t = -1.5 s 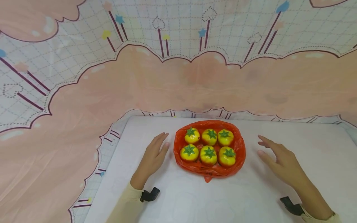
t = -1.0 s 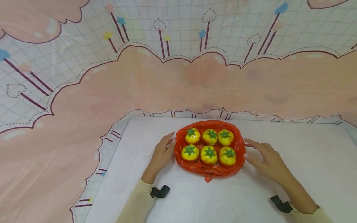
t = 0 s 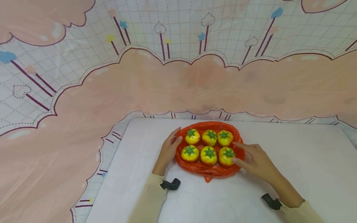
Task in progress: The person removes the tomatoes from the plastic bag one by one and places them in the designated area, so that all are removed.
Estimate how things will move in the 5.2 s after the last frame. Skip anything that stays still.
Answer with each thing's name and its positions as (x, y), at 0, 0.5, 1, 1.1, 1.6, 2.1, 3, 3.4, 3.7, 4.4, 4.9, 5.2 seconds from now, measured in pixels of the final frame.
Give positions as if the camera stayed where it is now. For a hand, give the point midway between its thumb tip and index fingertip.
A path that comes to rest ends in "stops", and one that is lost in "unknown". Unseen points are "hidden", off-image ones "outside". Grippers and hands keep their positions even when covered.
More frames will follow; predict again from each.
yellow tomato with green top: (226, 157) (226, 157) (226, 157) (226, 157) (226, 157) (226, 157) (230, 154) (231, 153) (232, 153) (237, 152) (238, 150) (241, 149)
right hand: (228, 152) (226, 151) (222, 152) (221, 153) (220, 154) (219, 154) (223, 152) (224, 151) (224, 150) (229, 149) (230, 148) (234, 146)

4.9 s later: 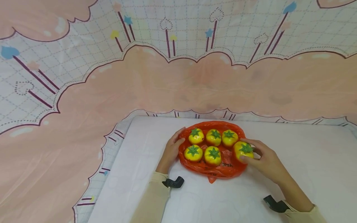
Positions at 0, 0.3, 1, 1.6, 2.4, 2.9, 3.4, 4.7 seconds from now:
yellow tomato with green top: (244, 151) (247, 149) (253, 146) (256, 144) (259, 142) (260, 143) (259, 142) (260, 140)
right hand: (236, 148) (239, 146) (246, 142) (250, 139) (254, 137) (255, 138) stops

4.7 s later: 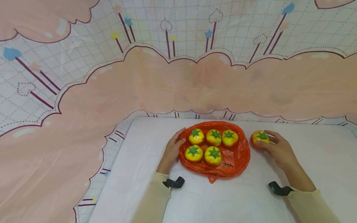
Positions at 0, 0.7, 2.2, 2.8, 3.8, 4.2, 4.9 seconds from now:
right hand: (257, 135) (256, 135) (260, 135) (265, 129) (233, 127) (225, 128) (222, 129)

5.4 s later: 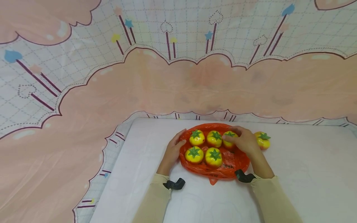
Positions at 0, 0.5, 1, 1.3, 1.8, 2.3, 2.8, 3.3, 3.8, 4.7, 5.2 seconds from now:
yellow tomato with green top: (230, 139) (230, 139) (230, 140) (231, 139) (231, 139) (231, 140) (234, 140) (241, 141) (246, 145) (259, 149) (268, 147)
right hand: (222, 133) (222, 134) (221, 134) (221, 134) (222, 134) (222, 135) (225, 133) (232, 135) (237, 139) (250, 141) (259, 140)

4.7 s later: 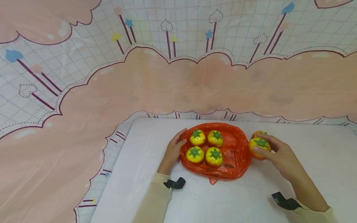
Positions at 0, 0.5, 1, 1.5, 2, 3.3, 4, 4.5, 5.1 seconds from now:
yellow tomato with green top: (259, 148) (268, 146) (274, 146) (276, 146) (280, 147) (291, 144) (284, 144) stops
right hand: (251, 140) (260, 138) (266, 137) (268, 138) (272, 138) (285, 134) (280, 136) stops

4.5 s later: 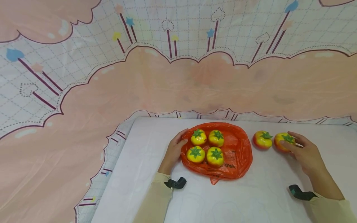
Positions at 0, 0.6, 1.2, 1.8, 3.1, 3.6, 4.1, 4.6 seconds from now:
right hand: (280, 135) (282, 136) (281, 135) (281, 136) (278, 132) (259, 133) (239, 137) (230, 137)

